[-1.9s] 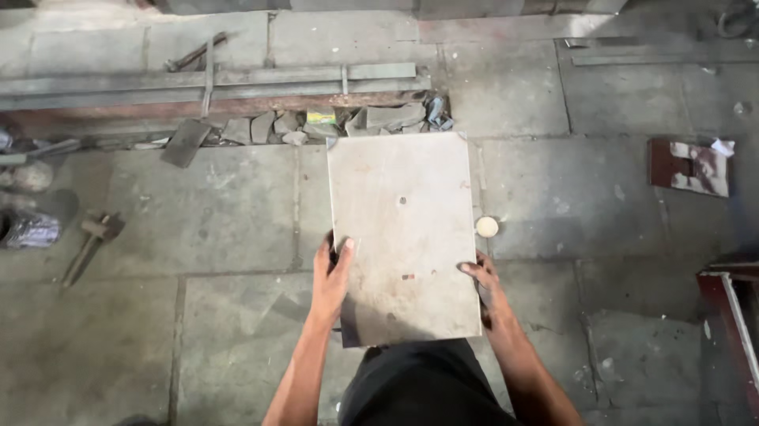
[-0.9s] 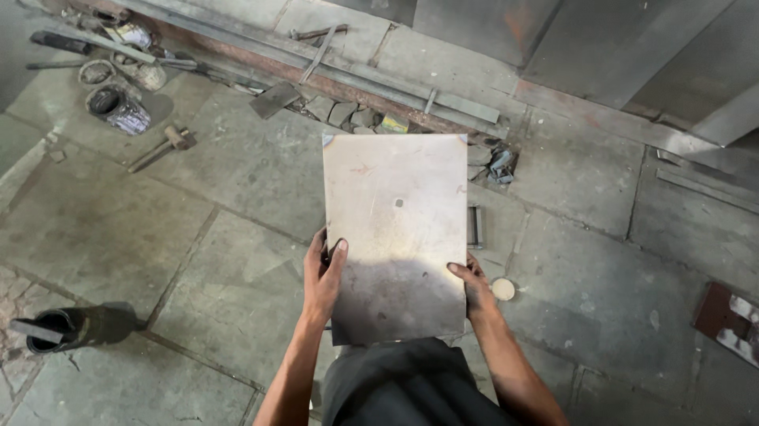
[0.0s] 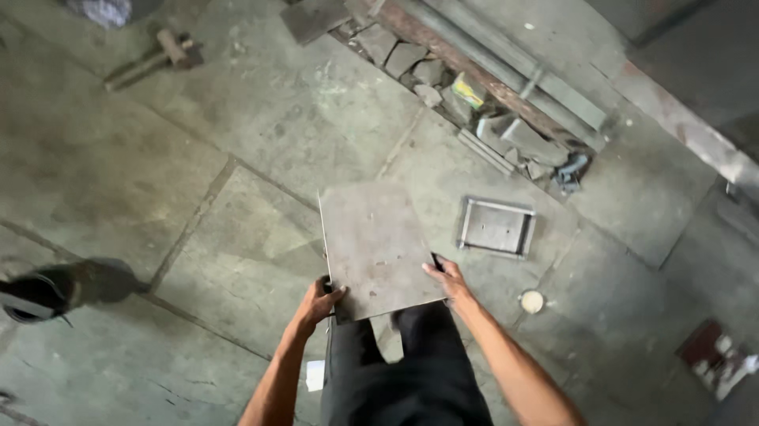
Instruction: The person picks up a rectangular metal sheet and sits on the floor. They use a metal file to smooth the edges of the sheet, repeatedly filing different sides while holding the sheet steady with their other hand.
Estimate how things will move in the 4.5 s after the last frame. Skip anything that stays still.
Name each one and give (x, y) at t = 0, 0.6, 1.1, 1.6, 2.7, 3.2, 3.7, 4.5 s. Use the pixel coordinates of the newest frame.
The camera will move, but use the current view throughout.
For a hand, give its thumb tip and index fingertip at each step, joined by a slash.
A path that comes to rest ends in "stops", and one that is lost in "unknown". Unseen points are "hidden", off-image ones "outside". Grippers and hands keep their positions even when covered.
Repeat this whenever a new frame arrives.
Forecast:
rectangular metal sheet with holes: (378, 248) (346, 193) (332, 167) (322, 156) (326, 171) (317, 151) (324, 171) (320, 154)
left hand: (357, 282)/(349, 273) (324, 217)/(316, 217) (295, 159)/(297, 170) (273, 141)/(281, 153) (282, 171)/(289, 180) (261, 158)/(274, 170) (272, 175)/(291, 184) (267, 151)/(277, 162)
right hand: (416, 261)/(417, 250) (366, 186)/(368, 185) (344, 142)/(348, 146) (343, 125)/(348, 136) (345, 145)/(344, 152) (336, 118)/(337, 126) (344, 147)/(344, 153) (338, 127)/(340, 135)

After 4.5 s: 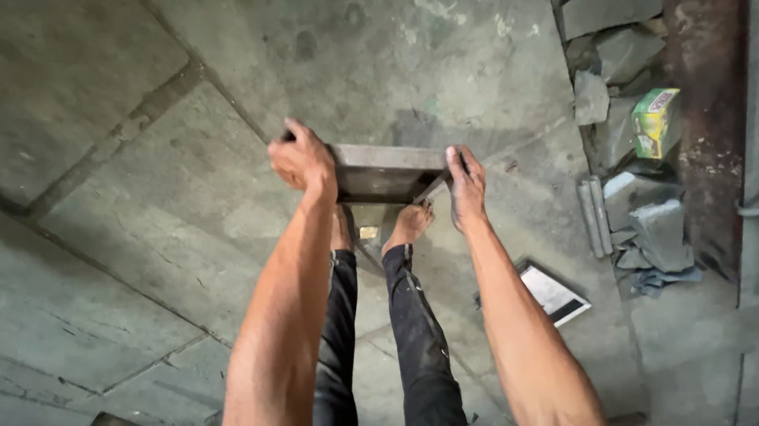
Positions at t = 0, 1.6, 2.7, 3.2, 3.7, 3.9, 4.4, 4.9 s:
rectangular metal sheet with holes: (383, 173) (393, 270) hidden outside outside outside outside outside
left hand: (284, 118)/(296, 138) (356, 329)/(350, 318) unknown
right hand: (444, 144)/(436, 150) (474, 318)/(477, 275) outside outside outside outside outside outside

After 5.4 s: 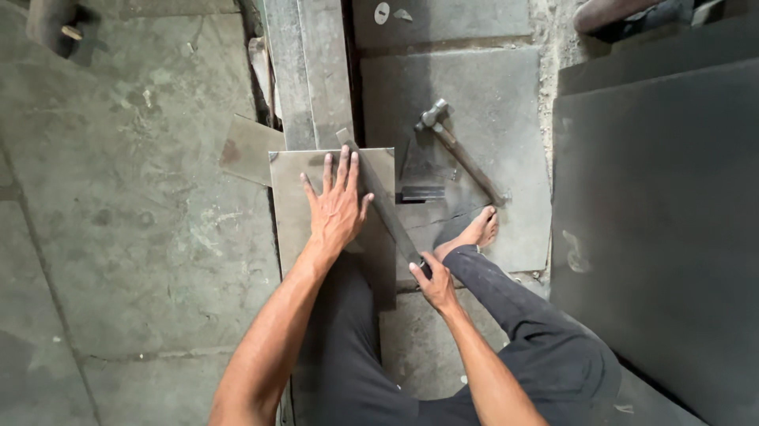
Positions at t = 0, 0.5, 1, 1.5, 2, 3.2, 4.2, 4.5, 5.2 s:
long metal file: (387, 213) (393, 210) (394, 163) (397, 181) (395, 181) (385, 173) (397, 270) (389, 234) (384, 208)
left hand: (375, 190)/(356, 144) (379, 187)/(369, 144) (384, 147)/(367, 105) (384, 154)/(367, 108) (386, 162)/(364, 116) (385, 160)/(359, 106) (397, 200)/(376, 143) (393, 189)/(369, 132) (389, 184)/(364, 127)
right hand: (404, 257)/(414, 245) (410, 257)/(420, 261) (413, 234)/(426, 233) (413, 230)/(425, 225) (416, 242)/(426, 240) (406, 245)/(419, 239) (404, 283)/(417, 273) (399, 264)/(409, 262) (400, 248)/(409, 256)

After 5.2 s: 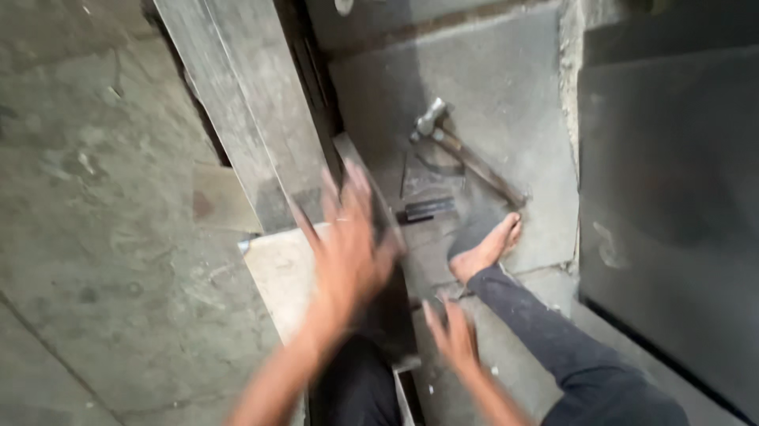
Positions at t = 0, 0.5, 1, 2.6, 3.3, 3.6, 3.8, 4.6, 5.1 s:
rectangular metal sheet with holes: (332, 302) (333, 299) (343, 326) (335, 325) (277, 298) (337, 340) (339, 334) stops
long metal file: (396, 243) (463, 177) (464, 316) (434, 285) (382, 213) (456, 296) (468, 338) (429, 341) (406, 303)
left hand: (402, 239)/(360, 177) (345, 171)/(308, 125) (347, 211)/(327, 165) (367, 220)/(344, 183) (371, 206)/(340, 168) (387, 205)/(370, 164) (420, 238)/(418, 229) (409, 225)/(383, 226) (409, 214)/(371, 218)
right hand: (421, 285)/(431, 287) (453, 254)/(460, 251) (463, 342)/(466, 290) (423, 315)/(417, 261) (339, 223)/(347, 166) (429, 311)/(429, 251) (453, 351)/(453, 294) (425, 368)/(426, 313) (405, 342)/(412, 291)

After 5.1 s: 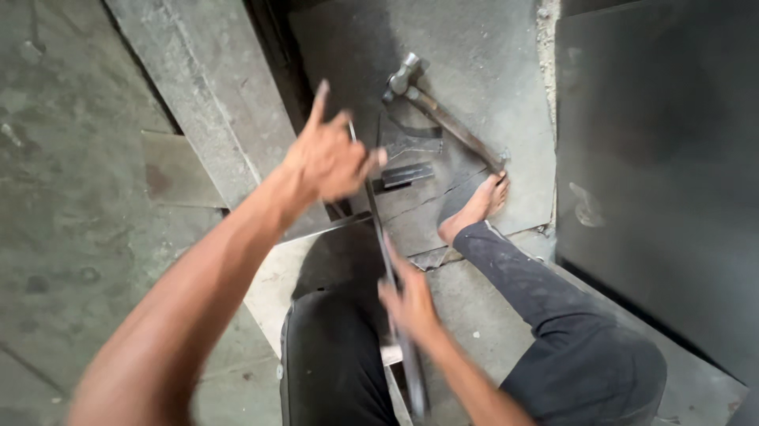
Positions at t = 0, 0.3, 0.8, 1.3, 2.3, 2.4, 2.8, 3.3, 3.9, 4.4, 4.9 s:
long metal file: (388, 263) (389, 275) (417, 286) (390, 256) (374, 226) (414, 254) (419, 297) (389, 258) (385, 275) (373, 259) (371, 304)
left hand: (386, 168)/(347, 176) (380, 181)/(348, 183) (387, 189)/(344, 202) (382, 166)/(332, 180) (390, 119)/(341, 126) (390, 144)/(346, 151) (376, 195)/(346, 199) (371, 167)/(333, 176) (376, 189)/(330, 200) (376, 172)/(321, 179) (370, 226)/(351, 217)
right hand: (389, 302)/(394, 251) (388, 300)/(390, 256) (413, 323)/(410, 268) (406, 323)/(406, 273) (375, 260)/(388, 215) (406, 281)/(409, 235) (418, 326)/(409, 270) (394, 288)/(395, 244) (386, 307)/(387, 255) (369, 302)/(375, 258) (364, 327)/(374, 275)

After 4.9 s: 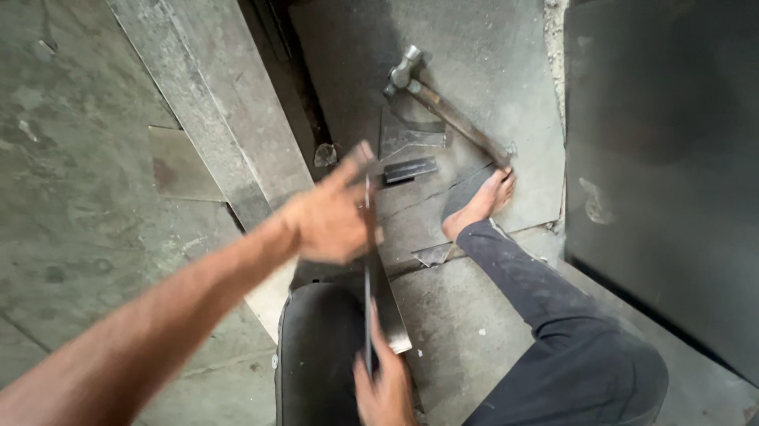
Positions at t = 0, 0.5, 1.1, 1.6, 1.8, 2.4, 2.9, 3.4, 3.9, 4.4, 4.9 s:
rectangular metal sheet with holes: (323, 284) (323, 284) (323, 284) (323, 284) (323, 284) (323, 284) (323, 284) (323, 284) (319, 261) (309, 256) (290, 269)
long metal file: (369, 302) (391, 252) (388, 274) (415, 291) (377, 261) (372, 300) (394, 252) (446, 243) (415, 298) (480, 292) (493, 340)
left hand: (368, 224)/(349, 215) (363, 163)/(333, 175) (370, 168)/(324, 179) (376, 187)/(358, 187) (373, 162)/(342, 165) (349, 204)/(325, 200) (359, 163)/(334, 169) (256, 193)/(221, 165) (265, 219)/(236, 207) (292, 188)/(290, 164) (329, 174)/(271, 117)
right hand: (361, 325)/(372, 274) (396, 286)/(390, 245) (389, 297)/(391, 255) (405, 321)/(406, 269) (376, 292)/(380, 245) (366, 321)/(374, 268) (396, 287)/(393, 240) (432, 270)/(433, 219) (428, 296)/(419, 263) (457, 319)/(466, 270) (486, 370)/(488, 314)

